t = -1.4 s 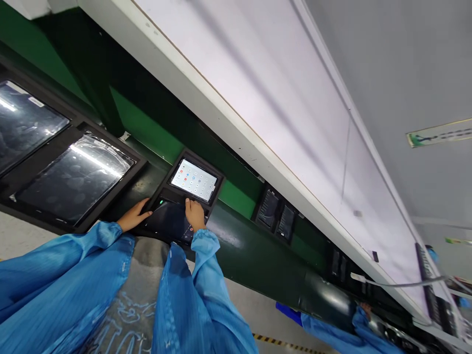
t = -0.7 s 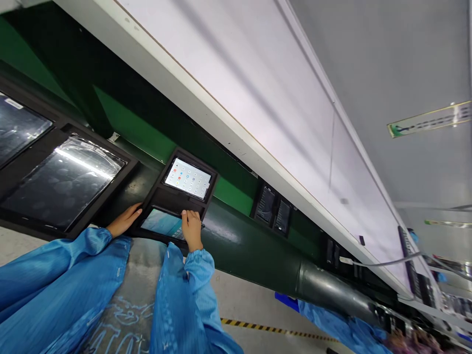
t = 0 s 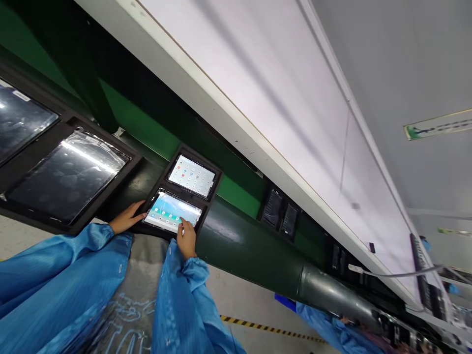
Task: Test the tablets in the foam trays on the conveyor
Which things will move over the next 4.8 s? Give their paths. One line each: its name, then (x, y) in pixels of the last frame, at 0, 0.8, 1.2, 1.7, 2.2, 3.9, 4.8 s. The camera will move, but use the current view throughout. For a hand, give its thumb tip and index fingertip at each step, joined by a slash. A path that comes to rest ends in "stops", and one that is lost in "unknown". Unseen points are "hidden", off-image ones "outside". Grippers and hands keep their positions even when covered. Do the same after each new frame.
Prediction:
left hand: (146, 213)/(145, 201) (150, 206)/(147, 197) (152, 202)/(149, 192) (173, 224)/(184, 219) (164, 196)/(161, 183) (178, 162)/(173, 156) (156, 201)/(153, 192)
right hand: (182, 224)/(180, 217) (192, 213)/(192, 206) (197, 185)/(199, 177) (202, 208)/(207, 203) (205, 204)/(214, 202) (209, 188)/(220, 186) unknown

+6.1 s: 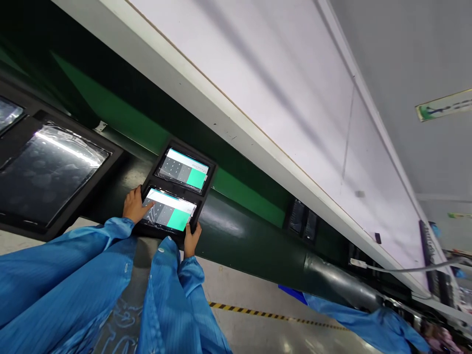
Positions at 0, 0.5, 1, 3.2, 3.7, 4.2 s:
left hand: (153, 200)/(140, 186) (146, 197)/(141, 188) (137, 191)/(132, 182) (128, 191)/(128, 179) (128, 191)/(128, 179) (140, 200)/(135, 185)
right hand: (189, 223)/(195, 221) (187, 223)/(195, 220) (189, 222)/(196, 219) (205, 181)/(210, 179) (179, 182)/(179, 176) (176, 183)/(178, 175)

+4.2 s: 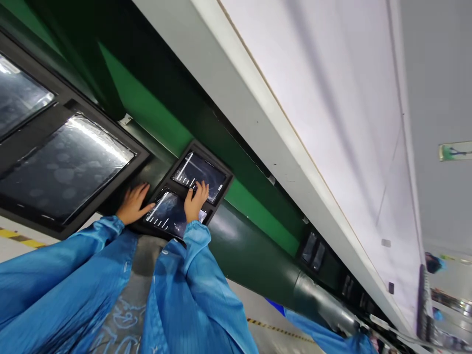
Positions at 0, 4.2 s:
black foam tray with two tablets: (185, 195) (192, 275)
black foam tray with two tablets: (31, 138) (162, 214)
left hand: (152, 203)/(149, 186) (134, 167)/(131, 162)
right hand: (191, 191)/(194, 183) (163, 265)/(163, 257)

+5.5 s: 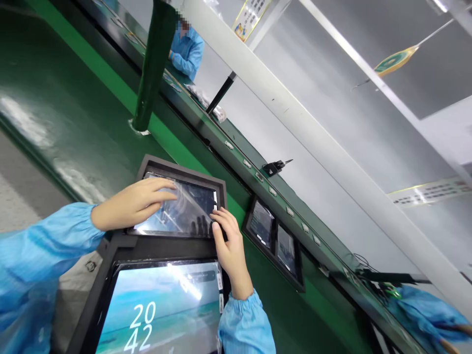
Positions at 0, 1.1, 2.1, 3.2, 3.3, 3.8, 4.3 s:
right hand: (215, 224)/(208, 217) (205, 228)/(195, 220) (218, 222)/(213, 212) (216, 225)/(209, 219) (213, 229)/(203, 226) (217, 227)/(208, 232) (176, 197)/(176, 203)

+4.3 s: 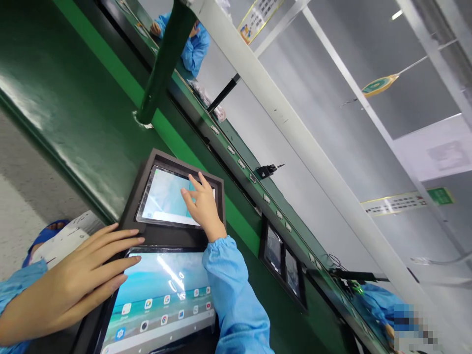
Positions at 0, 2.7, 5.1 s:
left hand: (116, 270)/(142, 262) (85, 261)/(113, 248) (122, 349)/(136, 326)
right hand: (181, 191)/(179, 197) (196, 177)/(194, 180) (231, 228)/(218, 215)

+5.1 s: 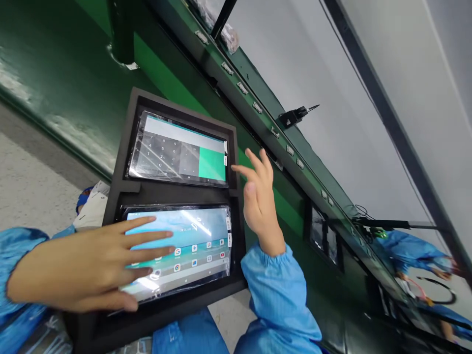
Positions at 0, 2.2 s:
left hand: (138, 297)/(151, 277) (86, 173)/(109, 153)
right hand: (248, 182)/(230, 168) (225, 177)/(245, 157)

